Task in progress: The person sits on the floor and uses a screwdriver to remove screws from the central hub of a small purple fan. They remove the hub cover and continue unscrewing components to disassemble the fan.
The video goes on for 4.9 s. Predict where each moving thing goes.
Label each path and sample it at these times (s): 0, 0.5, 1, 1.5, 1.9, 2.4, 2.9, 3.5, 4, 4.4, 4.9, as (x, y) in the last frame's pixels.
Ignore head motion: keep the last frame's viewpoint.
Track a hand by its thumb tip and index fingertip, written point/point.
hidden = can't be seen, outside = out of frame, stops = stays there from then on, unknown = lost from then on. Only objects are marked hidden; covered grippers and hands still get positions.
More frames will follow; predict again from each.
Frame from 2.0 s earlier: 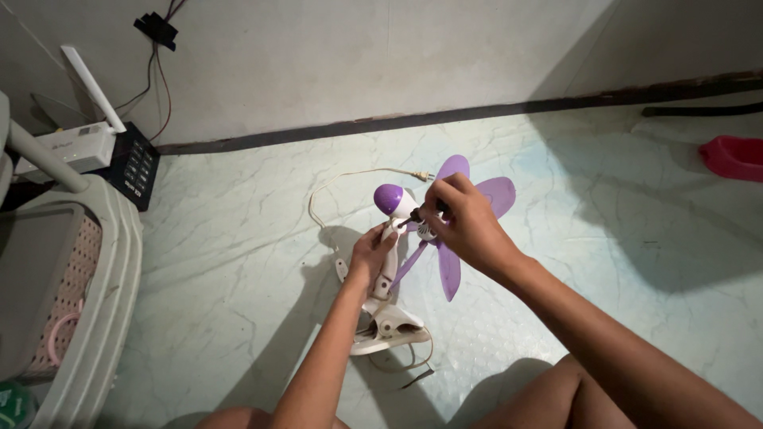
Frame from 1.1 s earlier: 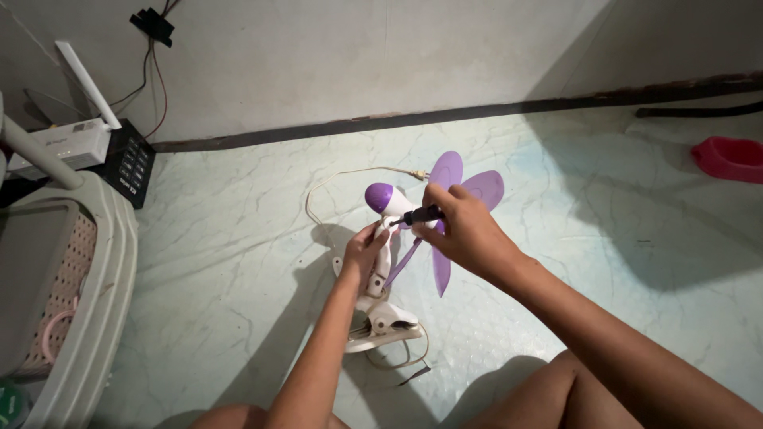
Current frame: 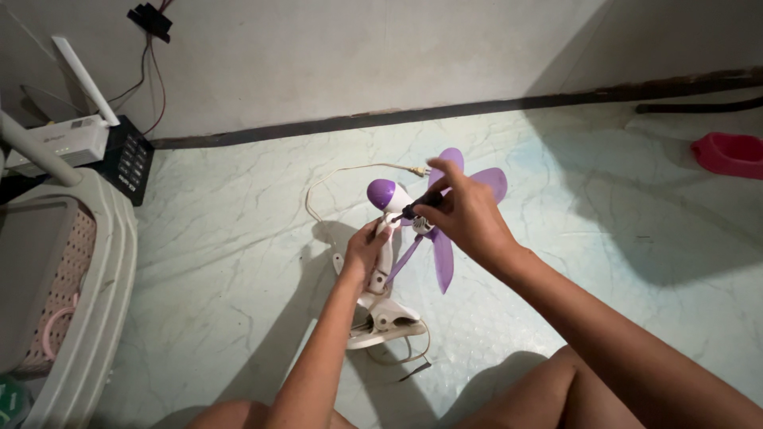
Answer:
right hand: (418, 207)/(427, 173) (424, 209)/(411, 199) (414, 198)/(432, 192) (423, 202)/(439, 191) (413, 217)/(414, 195) (420, 204)/(428, 188) (419, 202)/(427, 188) (421, 207)/(428, 192) (413, 198)/(418, 183) (424, 206)/(428, 194) (426, 209)/(441, 214)

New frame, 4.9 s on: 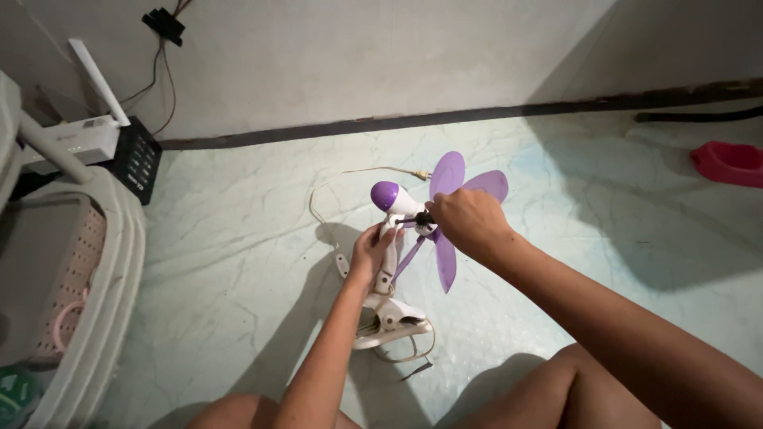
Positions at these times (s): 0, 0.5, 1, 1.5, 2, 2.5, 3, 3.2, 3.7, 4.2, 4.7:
right hand: (428, 210)/(443, 214) (417, 221)/(419, 193) (428, 209)/(421, 197) (441, 212)/(451, 218) (438, 210)/(421, 193) (428, 232)/(438, 216) (421, 223)/(403, 207) (429, 229)/(440, 214) (437, 228)/(426, 204) (433, 231)/(438, 212) (434, 231)/(435, 208)

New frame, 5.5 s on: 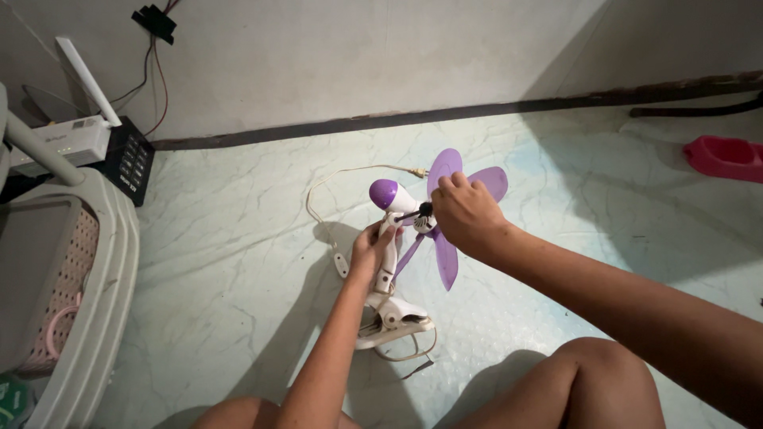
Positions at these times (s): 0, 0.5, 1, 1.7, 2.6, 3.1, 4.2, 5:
right hand: (446, 213)/(442, 196) (440, 222)/(447, 208) (431, 224)/(433, 204) (439, 220)/(446, 214) (435, 222)/(442, 206) (440, 218)/(437, 200) (432, 206)/(433, 199) (448, 209)/(448, 203)

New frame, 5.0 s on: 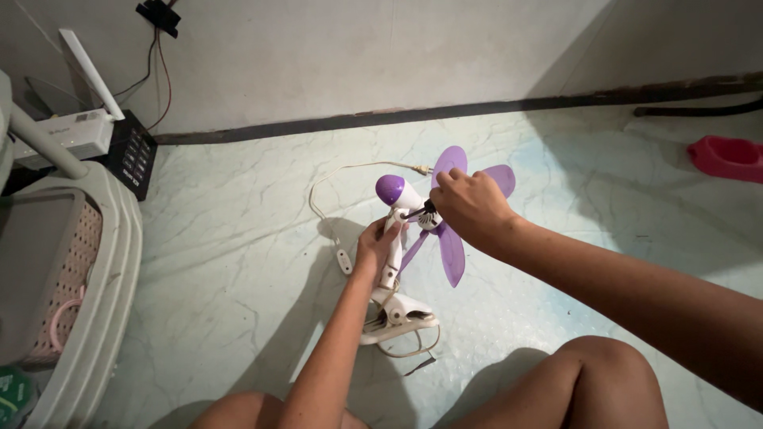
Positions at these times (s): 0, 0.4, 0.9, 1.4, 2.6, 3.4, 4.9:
right hand: (453, 207)/(452, 200) (452, 206)/(453, 199) (434, 225)/(449, 218) (439, 220)/(441, 200) (444, 215)/(442, 195) (451, 214)/(447, 200) (455, 211)/(447, 197)

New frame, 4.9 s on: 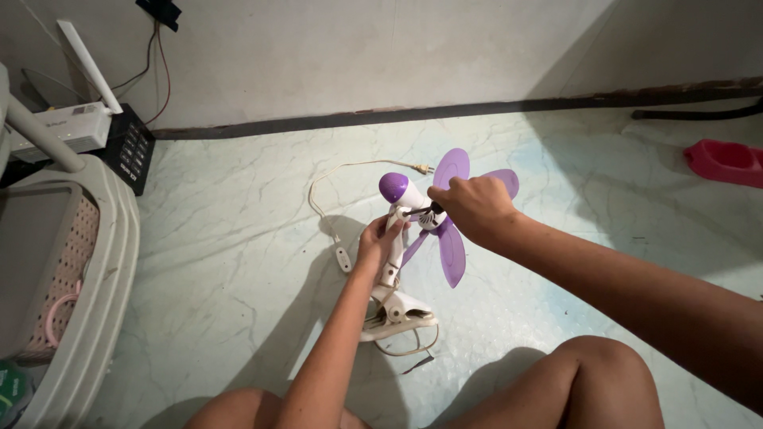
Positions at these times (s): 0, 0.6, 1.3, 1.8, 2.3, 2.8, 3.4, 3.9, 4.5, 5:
black-handled screwdriver: (435, 207) (431, 209) (426, 208) (431, 210) (429, 210) (430, 210) (434, 213) (436, 208) (428, 199) (408, 204)
right hand: (456, 210)/(447, 196) (445, 207)/(443, 193) (442, 208)/(443, 194) (452, 209)/(444, 193) (447, 210)/(432, 192) (453, 212)/(437, 191) (446, 222)/(447, 203) (457, 209)/(442, 194) (428, 214)/(436, 214) (403, 215)/(415, 218)

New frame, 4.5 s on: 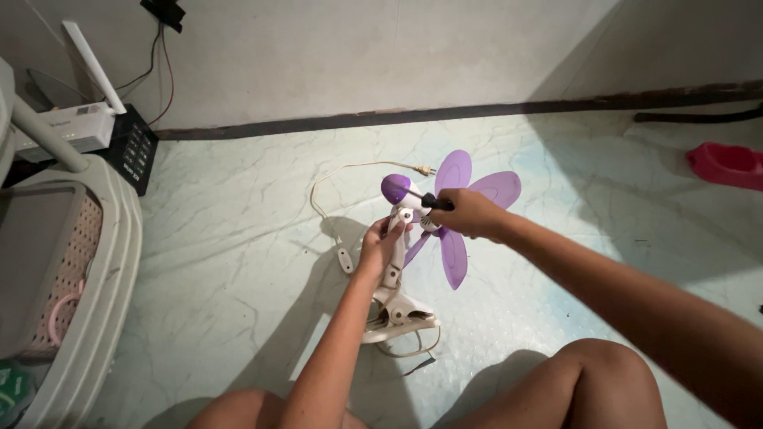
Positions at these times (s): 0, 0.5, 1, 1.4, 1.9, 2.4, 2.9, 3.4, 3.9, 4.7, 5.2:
black-handled screwdriver: (432, 201) (411, 206) (408, 208) (410, 222) (418, 202) (415, 214) (417, 203) (421, 206) (423, 202) (419, 210) (420, 203)
right hand: (431, 216)/(439, 216) (406, 217)/(418, 220) (407, 220)/(412, 212) (415, 223)/(409, 208) (413, 215)/(418, 222) (414, 217)/(413, 209) (413, 216)/(416, 213) (414, 216)/(419, 222) (418, 215)/(420, 216) (418, 222)/(419, 212) (415, 214)/(421, 217)

